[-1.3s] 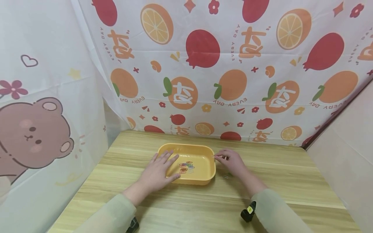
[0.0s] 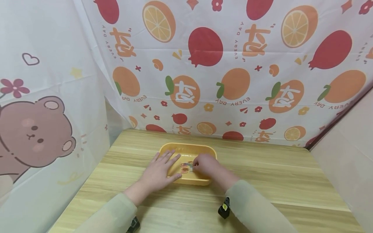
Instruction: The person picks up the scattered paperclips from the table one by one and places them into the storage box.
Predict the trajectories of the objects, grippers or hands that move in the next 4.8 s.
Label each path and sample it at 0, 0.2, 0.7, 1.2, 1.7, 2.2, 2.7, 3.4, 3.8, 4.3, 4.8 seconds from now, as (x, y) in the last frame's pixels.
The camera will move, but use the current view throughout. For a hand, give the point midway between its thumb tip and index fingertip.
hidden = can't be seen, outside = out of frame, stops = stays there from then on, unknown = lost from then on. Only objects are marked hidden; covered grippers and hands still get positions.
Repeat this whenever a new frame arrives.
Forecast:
right hand: (184, 170) (184, 171) (183, 168) (182, 162) (189, 156) (206, 156) (221, 168) (226, 174) stops

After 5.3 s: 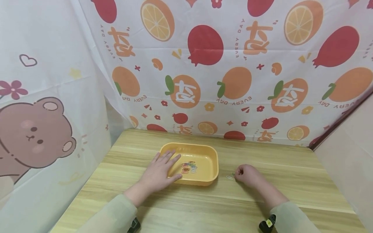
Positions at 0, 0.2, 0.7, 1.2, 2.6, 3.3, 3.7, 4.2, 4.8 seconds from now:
green paperclip: (234, 175) (234, 175) (234, 175) (234, 176) (229, 166) (213, 155) (199, 153) (190, 162) (191, 166)
right hand: (227, 178) (227, 178) (227, 178) (227, 176) (221, 167) (205, 156) (190, 155) (183, 163) (184, 171)

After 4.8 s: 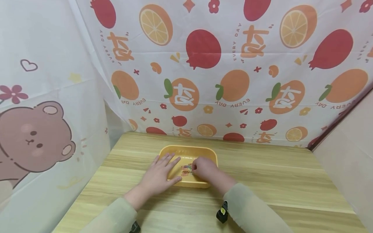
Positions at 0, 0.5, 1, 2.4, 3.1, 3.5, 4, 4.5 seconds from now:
right hand: (184, 174) (182, 172) (180, 165) (222, 170) (220, 180) (221, 182) stops

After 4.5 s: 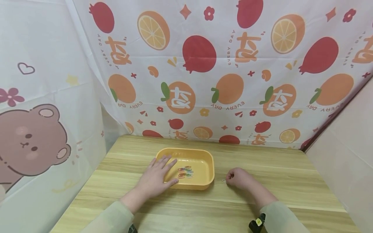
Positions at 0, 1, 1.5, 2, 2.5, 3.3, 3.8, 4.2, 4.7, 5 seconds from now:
white paperclip: (226, 182) (225, 181) (225, 181) (226, 180) (225, 174) (223, 167) (208, 160) (192, 158) (187, 165) (188, 170)
right hand: (218, 183) (219, 185) (218, 184) (217, 182) (218, 177) (215, 168) (199, 162) (184, 160) (178, 167) (179, 172)

